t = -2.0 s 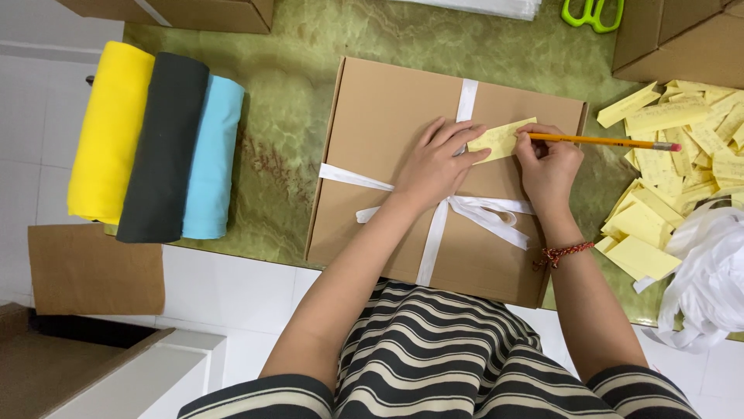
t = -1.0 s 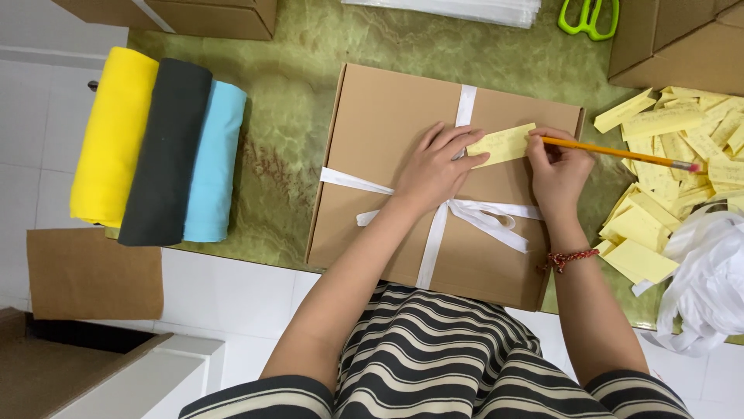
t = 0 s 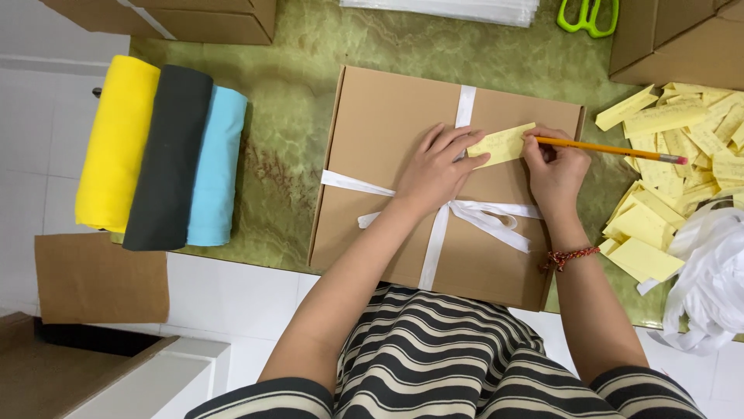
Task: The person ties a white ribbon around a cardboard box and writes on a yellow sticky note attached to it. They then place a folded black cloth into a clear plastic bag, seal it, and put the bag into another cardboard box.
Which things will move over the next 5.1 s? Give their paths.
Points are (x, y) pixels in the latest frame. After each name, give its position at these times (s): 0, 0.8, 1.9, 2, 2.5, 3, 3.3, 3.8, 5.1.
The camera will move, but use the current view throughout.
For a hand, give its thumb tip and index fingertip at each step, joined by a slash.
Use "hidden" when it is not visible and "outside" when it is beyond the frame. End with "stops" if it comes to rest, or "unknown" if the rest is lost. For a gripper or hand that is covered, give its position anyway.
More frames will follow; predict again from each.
orange pencil: (604, 149) (693, 138) (622, 179) stops
yellow sticky note: (501, 145) (511, 144) (508, 155) (502, 155) (493, 161) (463, 167) (471, 165) (480, 161) (486, 166)
left hand: (472, 167)/(484, 160) (472, 162)/(488, 160) (460, 164)/(482, 163) (459, 157)/(483, 136) (457, 154)/(434, 99) (452, 165)/(439, 115) (465, 180)/(444, 116) (462, 174)/(440, 114) (307, 171)/(301, 168)
right hand: (530, 139)/(526, 137) (644, 115)/(619, 128) (516, 146)/(537, 124) (503, 147)/(522, 121) (493, 152)/(518, 142) (459, 161)/(481, 138) (466, 156)/(488, 132) (474, 157)/(495, 127) (577, 226)/(553, 227)

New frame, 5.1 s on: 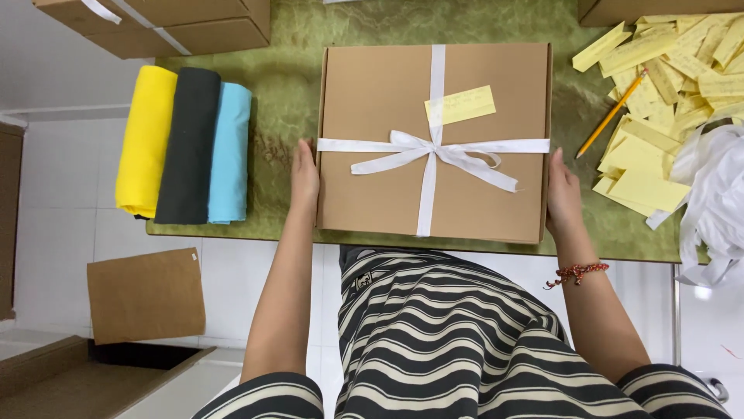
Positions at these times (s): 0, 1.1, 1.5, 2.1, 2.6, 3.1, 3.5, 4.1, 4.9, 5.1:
yellow sticky note: (460, 106) outside outside outside outside stops
cardboard box tied with white ribbon: (432, 142) (370, 25) outside outside outside stops
left hand: (301, 132)/(301, 140) (163, 77)/(210, 64) outside/(41, 2) outside/(38, 17) outside/(63, 26) (204, 31)/(180, 33) (306, 75)/(287, 66) (345, 34)/(317, 0) outside outside
right hand: (547, 139)/(536, 157) (520, 69)/(510, 63) outside outside outside (369, 105)/(387, 73) (420, 90)/(449, 56) (437, 17)/outside (462, 6)/outside outside

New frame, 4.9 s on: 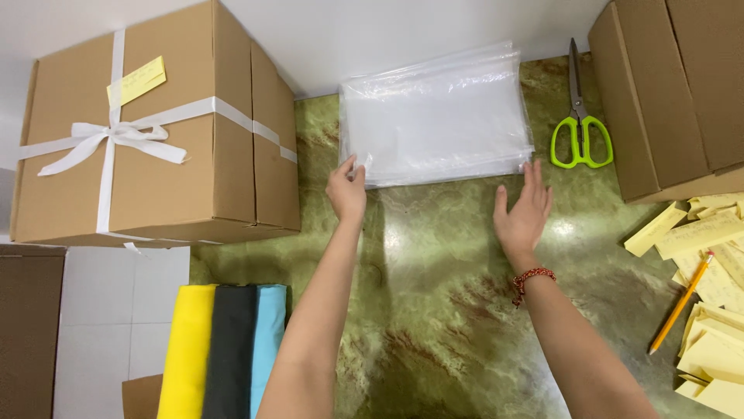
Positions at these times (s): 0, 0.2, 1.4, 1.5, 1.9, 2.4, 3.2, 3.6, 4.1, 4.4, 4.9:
clear plastic zip bag: (435, 120) (434, 120) (456, 262) (457, 265) (446, 270) (437, 288) (414, 267) (413, 269) (411, 268) (411, 265) (422, 257)
left hand: (363, 170)/(354, 158) (366, 170)/(356, 159) (414, 323)/(418, 320) (409, 319)/(419, 318) (352, 250)/(377, 237) (376, 239)/(391, 220) (533, 353)/(535, 335) (535, 344)/(534, 329) (534, 337)/(530, 327) (532, 338)/(530, 334) (504, 347)/(503, 344)
right hand: (501, 188)/(525, 163) (524, 160)/(541, 144) (564, 272)/(548, 277) (589, 280)/(548, 279) (540, 291)/(539, 287) (550, 327)/(548, 323) (539, 326)/(541, 331) (544, 333)/(544, 339) (542, 329)/(541, 342) (542, 331)/(538, 339) (544, 330)/(540, 333)

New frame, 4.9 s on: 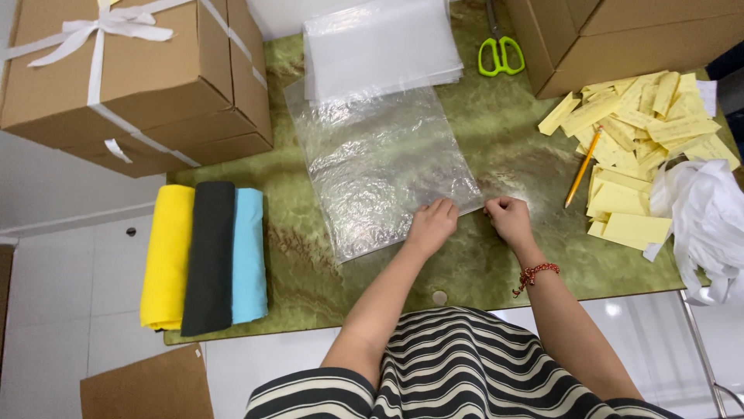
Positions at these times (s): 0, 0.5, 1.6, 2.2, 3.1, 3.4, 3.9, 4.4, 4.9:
clear plastic zip bag: (384, 161) (394, 151) (384, 158) (383, 154) (366, 127) (361, 116) (351, 141) stops
rolled black cloth: (209, 257) (209, 257) (209, 257) (209, 257) (209, 257) (209, 257) (203, 243) (209, 239) (332, 238)
left hand: (454, 215)/(453, 214) (333, 252)/(329, 251) (367, 252)/(373, 241) (371, 233)/(382, 214) (347, 220)/(364, 208) (359, 234)/(376, 212) (211, 239)/(183, 227) (226, 239)/(191, 233) (338, 243)/(333, 208)
right hand: (486, 205)/(483, 210) (493, 203)/(490, 209) (436, 265)/(444, 231) (428, 252)/(440, 219) (347, 148)/(352, 104) (376, 217)/(381, 165) (392, 232)/(389, 203) (390, 241)/(391, 212) (386, 209)/(345, 208)

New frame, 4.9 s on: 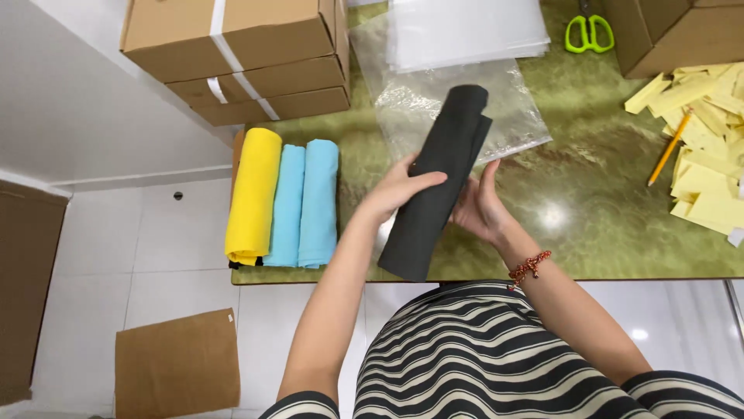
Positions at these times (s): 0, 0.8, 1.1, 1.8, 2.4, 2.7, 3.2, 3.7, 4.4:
clear plastic zip bag: (448, 87) (448, 87) (452, 98) (462, 98) (470, 119) (477, 130) (474, 138) (475, 141) (448, 132)
rolled black cloth: (435, 183) (553, 209) (556, 212) (513, 222) (509, 183) (506, 173) (485, 179) (487, 181) (456, 142)
left hand: (454, 179)/(434, 156) (444, 205)/(444, 180) (443, 200)/(440, 178) (439, 183)/(458, 148) (436, 215)/(471, 186) (440, 219)/(477, 195) (442, 235)/(412, 196) (433, 216)/(401, 200) (424, 223)/(420, 230)
right hand: (495, 157)/(438, 162) (557, 178)/(562, 190) (563, 181)/(565, 190) (498, 199)/(509, 204) (521, 154)/(523, 165) (520, 151)/(521, 162) (491, 177)/(516, 196) (467, 219)/(463, 188) (437, 179)/(434, 156)

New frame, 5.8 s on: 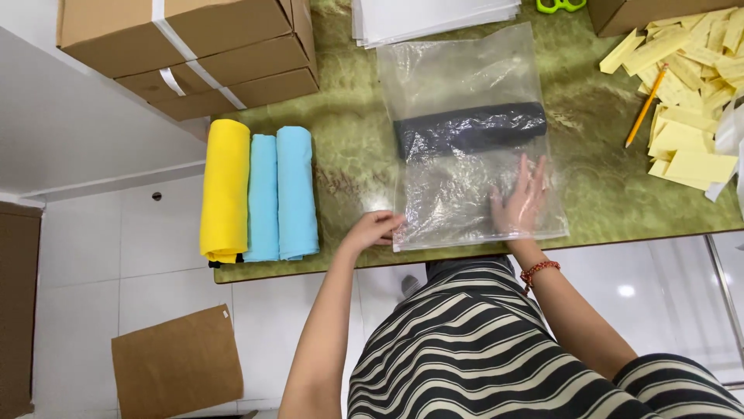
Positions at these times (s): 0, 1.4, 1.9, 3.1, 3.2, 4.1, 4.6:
clear plastic zip bag: (471, 145) (444, 112) (455, 129) (465, 145) stops
rolled black cloth: (470, 129) (430, 40) (447, 53) stops
left hand: (406, 216)/(402, 218) (413, 189)/(409, 192) (413, 191)/(409, 189) (389, 178)/(370, 165) (399, 156)/(382, 139) (423, 127)/(415, 101) (426, 127)/(413, 102)
right hand: (493, 188)/(525, 151) (419, 87)/(419, 69) (478, 143)/(498, 109) (546, 154)/(552, 137) (524, 132)/(533, 109) (416, 120)/(414, 98) (482, 118)/(494, 97)

